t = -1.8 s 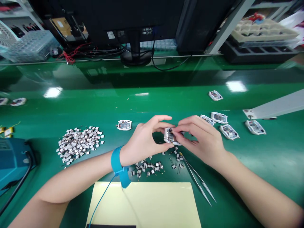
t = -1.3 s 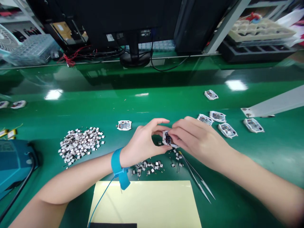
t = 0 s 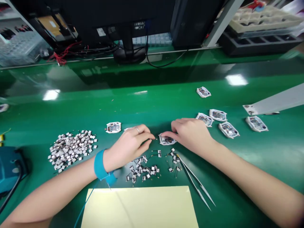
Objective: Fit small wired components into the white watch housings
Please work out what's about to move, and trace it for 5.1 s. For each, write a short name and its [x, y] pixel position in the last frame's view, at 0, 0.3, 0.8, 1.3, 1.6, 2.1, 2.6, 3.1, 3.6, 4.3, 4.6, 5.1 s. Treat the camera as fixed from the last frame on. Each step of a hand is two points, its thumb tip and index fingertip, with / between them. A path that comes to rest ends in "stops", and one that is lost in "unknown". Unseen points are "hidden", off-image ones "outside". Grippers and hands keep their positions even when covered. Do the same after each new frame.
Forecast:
small wired component: [155, 138] hidden hidden hidden [167, 136] [167, 137] [167, 137] hidden hidden hidden hidden hidden
left hand: [151, 141]/[156, 140] [162, 150]/[164, 150] [163, 143]/[164, 143] [163, 138]/[164, 142] [166, 142]/[166, 140] [165, 141]/[166, 141] [165, 140]/[165, 141] [164, 140]/[166, 141] [162, 140]/[164, 139] stops
right hand: [165, 134]/[176, 131] [170, 140]/[170, 142] [177, 139]/[172, 130] [170, 144]/[167, 133] [171, 143]/[167, 134] [172, 143]/[168, 136] [171, 144]/[167, 136] [183, 133]/[175, 132] [173, 143]/[173, 139] [174, 143]/[172, 138] [176, 144]/[170, 141] [178, 143]/[177, 140]

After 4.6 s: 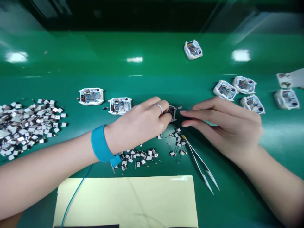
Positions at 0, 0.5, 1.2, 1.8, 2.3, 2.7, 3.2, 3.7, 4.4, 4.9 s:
white watch housing: [171, 113] [171, 114] [172, 113] [171, 113] [167, 111] [171, 113] [180, 118] [190, 125] [190, 122] [182, 123]
left hand: [166, 115]/[165, 116] [166, 115]/[164, 117] [168, 114]/[165, 120] [169, 114]/[164, 117] [160, 115]/[188, 93] [170, 121]/[189, 90] [181, 130]/[208, 79] [186, 138]/[220, 83] [201, 143]/[227, 81] [188, 153]/[208, 81]
right hand: [185, 122]/[179, 117] [189, 121]/[191, 116] [181, 115]/[182, 117] [178, 115]/[186, 119] [203, 100]/[201, 104] [180, 115]/[174, 112] [195, 114]/[194, 115] [219, 119]/[201, 114] [204, 118]/[208, 121] unknown

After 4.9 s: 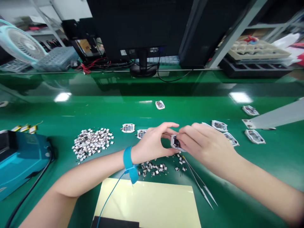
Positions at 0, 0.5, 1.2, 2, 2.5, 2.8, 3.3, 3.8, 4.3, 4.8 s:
white watch housing: [178, 142] [144, 124] [140, 125] stops
white watch housing: [160, 104] [158, 106] [175, 132] [176, 131] [179, 134] [178, 139] [179, 137] [177, 138] [179, 138] [180, 139]
small wired component: hidden hidden hidden [166, 144] [166, 147] [169, 149] [173, 141] [173, 138] [177, 138] [178, 138]
left hand: [179, 154]/[181, 127] [143, 127]/[144, 115] [166, 152]/[165, 155] [168, 147]/[169, 142] [167, 149]/[166, 148] [171, 150]/[171, 150] [174, 143]/[174, 141] [172, 139]/[175, 139] [175, 142]/[177, 142] [177, 142]/[178, 141]
right hand: [181, 138]/[183, 142] [165, 105]/[153, 106] [174, 136]/[172, 127] [183, 133]/[182, 133] [186, 132]/[185, 132] [184, 135]/[183, 136] [179, 145]/[177, 139] [179, 147]/[176, 135] [178, 145]/[176, 133] [179, 145]/[179, 138]

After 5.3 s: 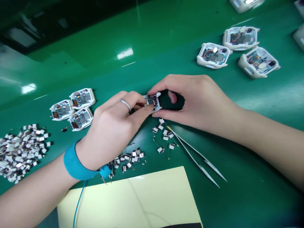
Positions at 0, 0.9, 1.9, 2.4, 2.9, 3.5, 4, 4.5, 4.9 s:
white watch housing: [152, 103] [151, 102] [149, 104] [151, 102] [137, 109] [138, 109] [135, 109] hidden [133, 119]
thin black pry tool: hidden hidden [160, 102] [160, 89] hidden hidden hidden hidden hidden
left hand: [150, 112]/[151, 109] [148, 112]/[150, 110] [144, 110]/[146, 113] [144, 113]/[149, 109] [133, 117]/[142, 74] [141, 128]/[135, 49] unknown
right hand: [156, 113]/[152, 100] [171, 83]/[157, 85] [155, 105]/[150, 107] [155, 92]/[154, 97] [139, 112]/[139, 106] [146, 99]/[153, 106] unknown

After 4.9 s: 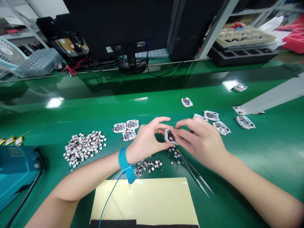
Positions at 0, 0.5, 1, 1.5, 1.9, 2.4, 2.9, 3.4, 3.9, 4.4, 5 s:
white watch housing: [171, 137] [169, 142] [150, 145] [139, 137] stops
white watch housing: [187, 102] [187, 102] [187, 102] [187, 102] [180, 101] [172, 128] [169, 130] [176, 129] [181, 127] [184, 132] [185, 133]
silver metal tweezers: [195, 172] [195, 172] [209, 164] [217, 155] [223, 148] stops
small wired component: hidden hidden hidden hidden hidden hidden [152, 155] [168, 134] stops
left hand: [174, 146]/[172, 120] [169, 151]/[168, 128] [147, 155]/[152, 155] [140, 148]/[142, 147] [150, 151]/[149, 156] [149, 149]/[148, 153] [148, 152]/[151, 156] [168, 137]/[169, 138] stops
right hand: [175, 132]/[175, 133] [176, 138]/[174, 142] [206, 159]/[216, 165] [167, 141]/[164, 140] [184, 102]/[169, 101] [171, 134]/[173, 126] [173, 132]/[168, 133] [177, 132]/[174, 131] [171, 139]/[168, 128] [173, 138]/[170, 132] [173, 138]/[170, 133]

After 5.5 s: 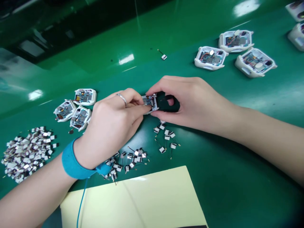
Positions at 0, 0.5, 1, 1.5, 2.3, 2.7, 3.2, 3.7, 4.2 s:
white watch housing: [150, 103] [143, 104] [137, 106] [136, 107] [134, 106] [130, 120] hidden hidden hidden
thin black pry tool: hidden hidden hidden [158, 97] [163, 88] hidden hidden hidden hidden
left hand: [146, 110]/[150, 112] [145, 110]/[147, 114] [143, 110]/[147, 112] [142, 112]/[144, 114] [142, 115]/[148, 109] [138, 118]/[155, 84] [137, 126]/[137, 54] unknown
right hand: [157, 111]/[150, 102] [197, 109]/[187, 92] [158, 106]/[148, 84] [153, 104]/[157, 102] [160, 88]/[170, 90] [149, 116]/[154, 113] [139, 102]/[149, 110] unknown

